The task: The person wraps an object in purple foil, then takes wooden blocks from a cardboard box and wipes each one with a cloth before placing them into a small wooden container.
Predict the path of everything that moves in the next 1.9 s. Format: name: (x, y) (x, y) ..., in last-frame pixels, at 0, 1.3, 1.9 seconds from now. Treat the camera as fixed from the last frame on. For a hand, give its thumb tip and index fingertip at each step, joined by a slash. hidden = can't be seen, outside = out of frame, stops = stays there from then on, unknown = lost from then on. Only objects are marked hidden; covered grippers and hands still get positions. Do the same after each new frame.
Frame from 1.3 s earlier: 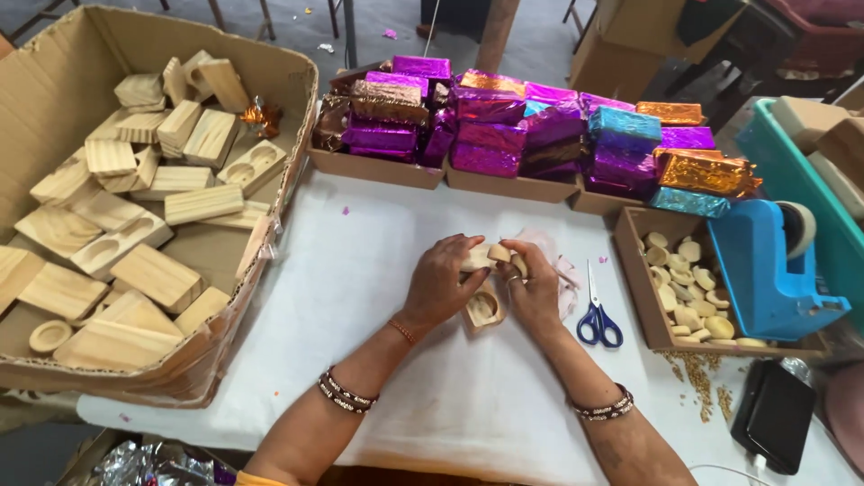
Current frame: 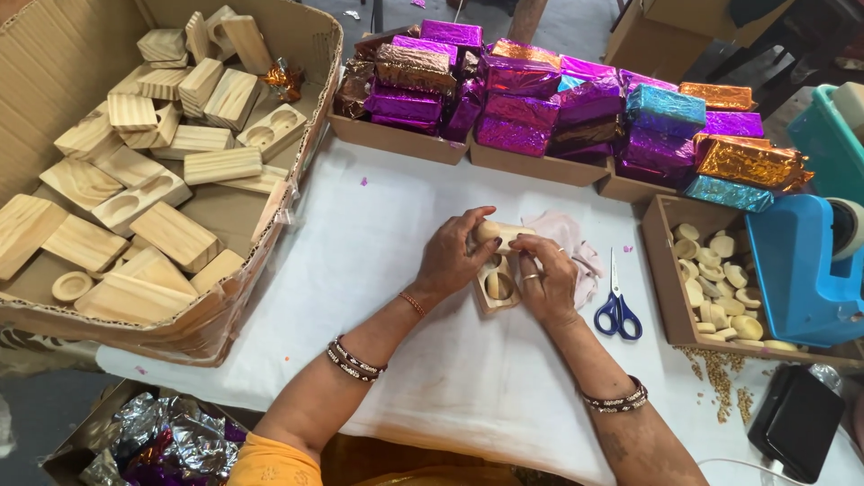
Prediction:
right hand: (525, 254)/(517, 244) (512, 265)/(509, 235) (591, 235)/(590, 223)

